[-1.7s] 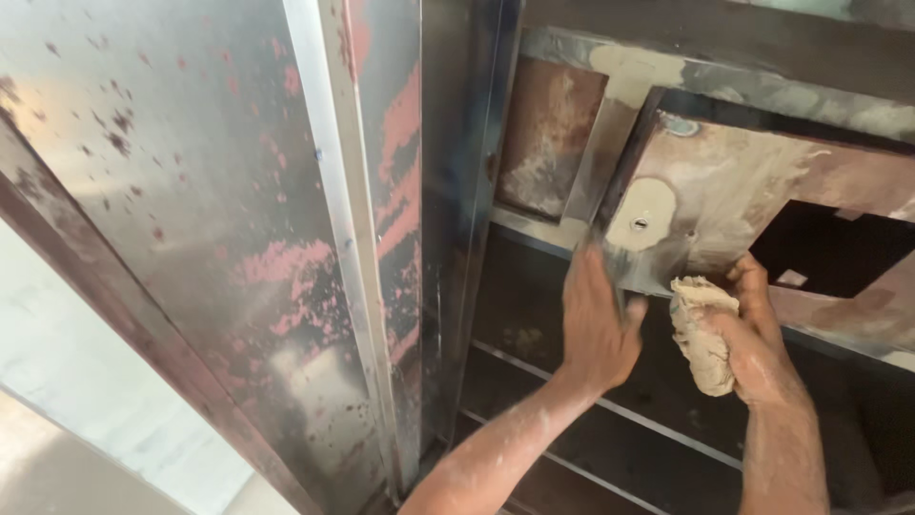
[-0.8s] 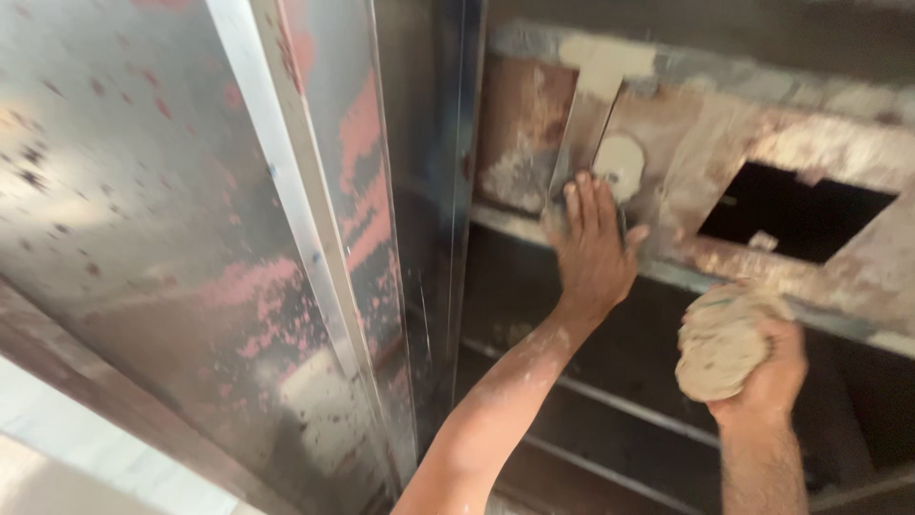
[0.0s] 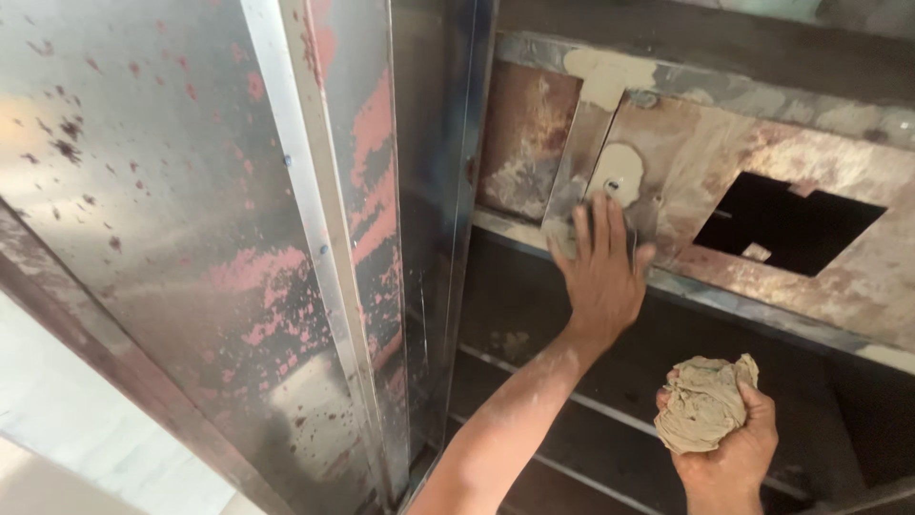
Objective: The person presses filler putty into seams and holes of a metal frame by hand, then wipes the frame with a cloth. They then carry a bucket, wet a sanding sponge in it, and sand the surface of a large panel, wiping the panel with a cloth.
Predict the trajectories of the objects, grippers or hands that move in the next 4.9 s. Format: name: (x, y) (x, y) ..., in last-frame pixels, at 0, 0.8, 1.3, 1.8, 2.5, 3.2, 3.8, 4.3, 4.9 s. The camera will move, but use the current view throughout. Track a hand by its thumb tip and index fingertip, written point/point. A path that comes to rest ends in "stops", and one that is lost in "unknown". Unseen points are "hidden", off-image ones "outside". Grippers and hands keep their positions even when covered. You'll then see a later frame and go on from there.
beige cloth rag: (703, 403) (704, 426) (739, 351) (737, 386) (737, 401) (734, 404) (734, 439) (695, 468) outside
grey sandpaper piece: (593, 222) (604, 236) (584, 234) (577, 193) (604, 235) (624, 204) (614, 205) (588, 288) outside
left hand: (652, 259)/(615, 214) (659, 253)/(615, 207) (639, 249)/(604, 200) (630, 230)/(591, 183) (648, 268)/(638, 214) (693, 220)/(657, 162) (674, 210)/(630, 159) (607, 309)/(596, 273) outside
right hand: (751, 387)/(713, 363) (749, 425)/(732, 395) (789, 351)/(751, 313) (792, 382)/(755, 331) (785, 399)/(754, 351) (786, 409)/(759, 354) (780, 446)/(778, 386) (731, 468)/(725, 428) outside

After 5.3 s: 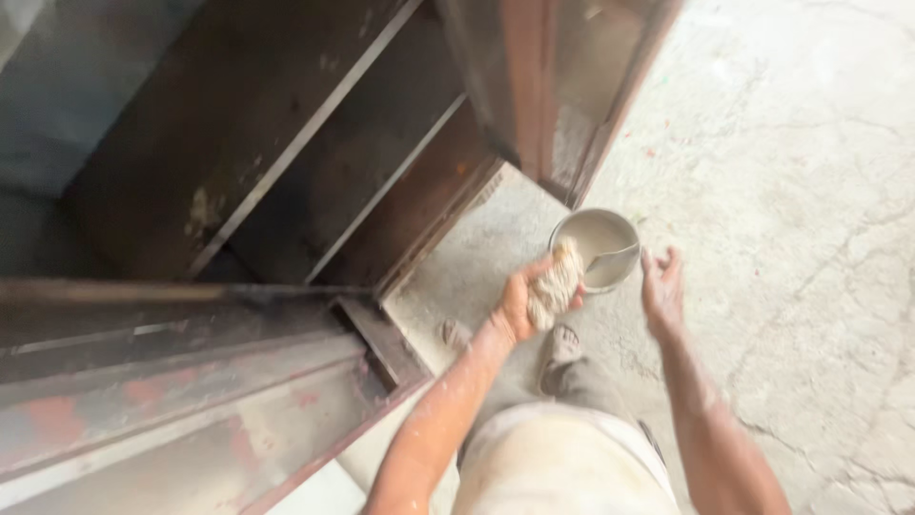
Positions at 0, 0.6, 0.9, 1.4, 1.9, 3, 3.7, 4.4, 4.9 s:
beige cloth rag: (555, 285) (625, 244) (628, 237) (634, 238) (641, 240) (645, 221) (732, 233) (567, 273) (614, 246)
left hand: (548, 259)/(573, 260) (618, 222)/(638, 222) (617, 208)/(638, 209) (609, 214)/(634, 208) (621, 217)/(647, 210) (571, 198)/(584, 196) (727, 223)/(749, 201) (480, 290)/(477, 300) (518, 309)/(476, 274)
right hand: (643, 251)/(658, 246) (629, 238)/(621, 232) (618, 227)/(617, 208) (634, 190)/(620, 195) (653, 219)/(636, 199) (712, 190)/(692, 190) (751, 205)/(753, 152) (662, 259)/(648, 240) (712, 182)/(676, 185)

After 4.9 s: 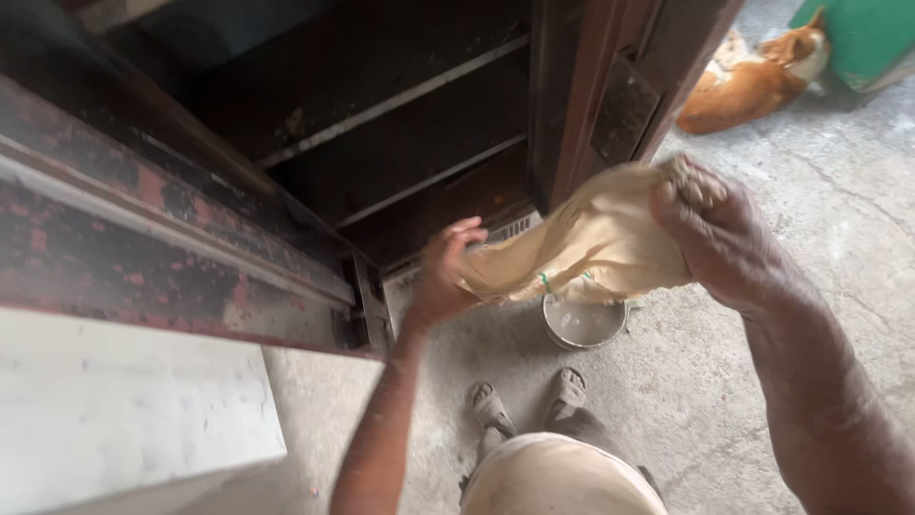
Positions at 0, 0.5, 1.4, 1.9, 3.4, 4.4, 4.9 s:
beige cloth rag: (593, 243) (690, 258) (570, 288) (604, 271) (676, 341) (614, 283) (611, 295)
left hand: (505, 283)/(484, 240) (545, 239)/(544, 230) (492, 328)/(446, 284) (567, 291)/(567, 271) (638, 309)/(660, 302) (605, 295)/(604, 259) (600, 281)/(597, 277)

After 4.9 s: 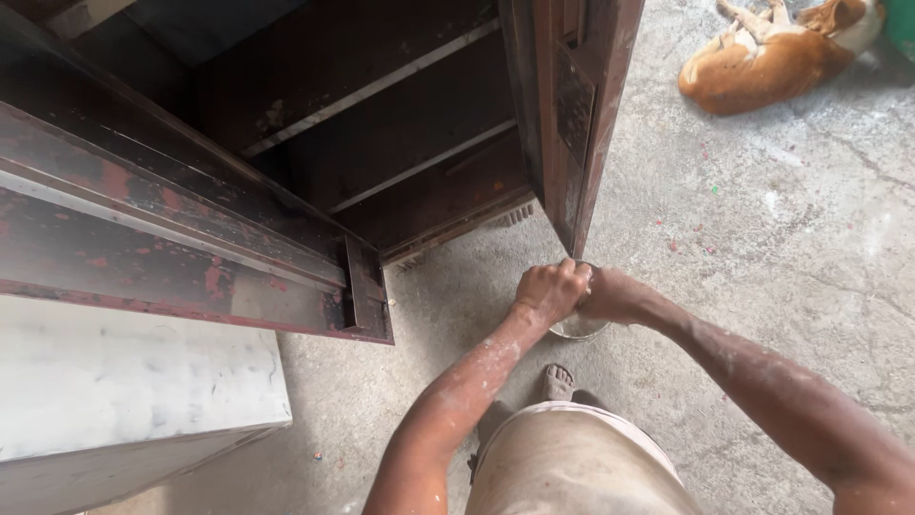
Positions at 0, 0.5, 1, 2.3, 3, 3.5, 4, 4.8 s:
beige cloth rag: (586, 292) (574, 299) (576, 288) (414, 193) (411, 152) (496, 58) (365, 128) (438, 138)
left hand: (576, 277)/(574, 272) (584, 285)/(571, 281) (583, 291)/(574, 288) (338, 195)/(359, 186) (364, 144)/(363, 121) (356, 180)/(360, 186) (408, 146)/(443, 154) (387, 184)/(398, 194)
right hand: (579, 312)/(583, 306) (579, 272)/(586, 255) (572, 285)/(567, 243) (463, 189)/(465, 181) (448, 118)/(444, 117) outside (357, 49)/(372, 59) (480, 57)/(479, 62)

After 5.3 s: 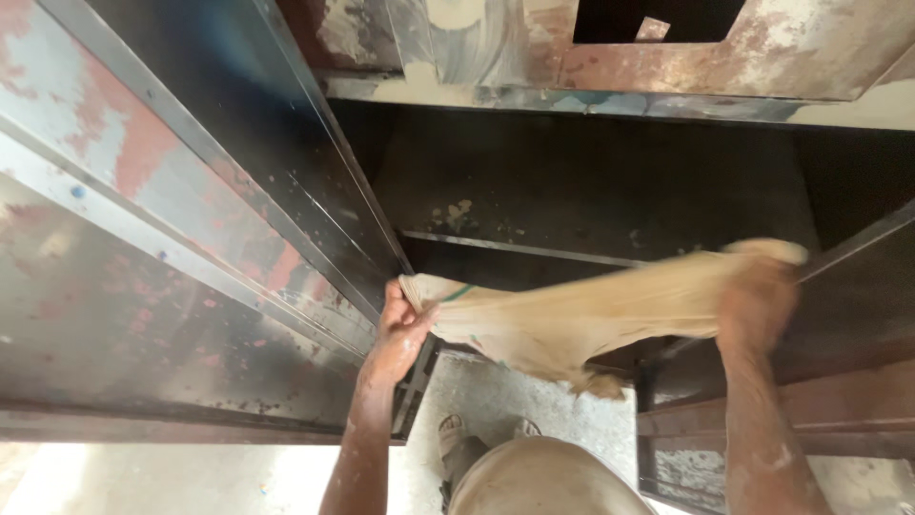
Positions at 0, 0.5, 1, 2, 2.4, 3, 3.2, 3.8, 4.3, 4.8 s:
beige cloth rag: (586, 315) (626, 270) (604, 308) outside outside (886, 65) (813, 131) (892, 103) (895, 132) (629, 189)
left hand: (433, 307)/(422, 289) (576, 329)/(558, 262) (633, 260)/(623, 229) (567, 273)/(578, 269) (569, 265)/(577, 265) (609, 284)/(618, 285) (613, 294)/(620, 297) (585, 305)/(587, 313) (482, 310)/(488, 313) (495, 331)/(501, 335)
right hand: (754, 261)/(738, 264) (708, 226)/(699, 201) (676, 314)/(666, 308) (832, 86)/outside outside (793, 112)/(832, 52) (762, 164)/(798, 118) (802, 136)/(851, 103) (897, 130)/outside (608, 208)/(643, 177)

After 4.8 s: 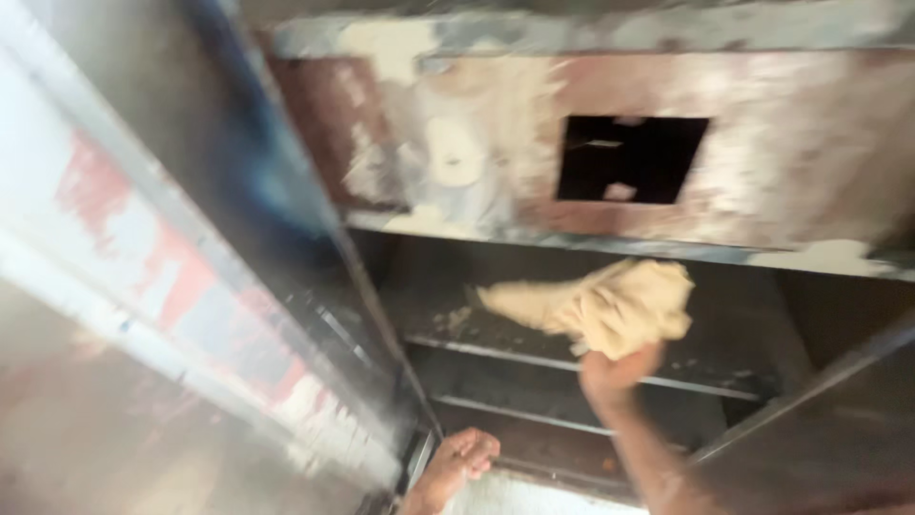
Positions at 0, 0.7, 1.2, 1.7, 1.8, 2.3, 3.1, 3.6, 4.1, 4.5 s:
beige cloth rag: (615, 305) (459, 226) (502, 218) (491, 183) (498, 55) (458, 148) (631, 67) (465, 228) (767, 338) (746, 361)
left hand: (492, 439)/(499, 443) (460, 444)/(468, 449) (463, 431)/(471, 439) (465, 444)/(473, 452) (465, 442)/(472, 448) (463, 440)/(470, 444) (457, 430)/(463, 432) (456, 447)/(464, 451) (478, 438)/(486, 445) (468, 460)/(474, 464)
right hand: (597, 320)/(626, 295) (419, 252)/(401, 228) (514, 223)/(502, 198) (506, 189)/(479, 169) (513, 117)/(503, 82) (455, 189)/(421, 163) (589, 100)/(605, 70) (471, 249)/(469, 228) (750, 349)/(765, 324) (707, 346)/(743, 336)

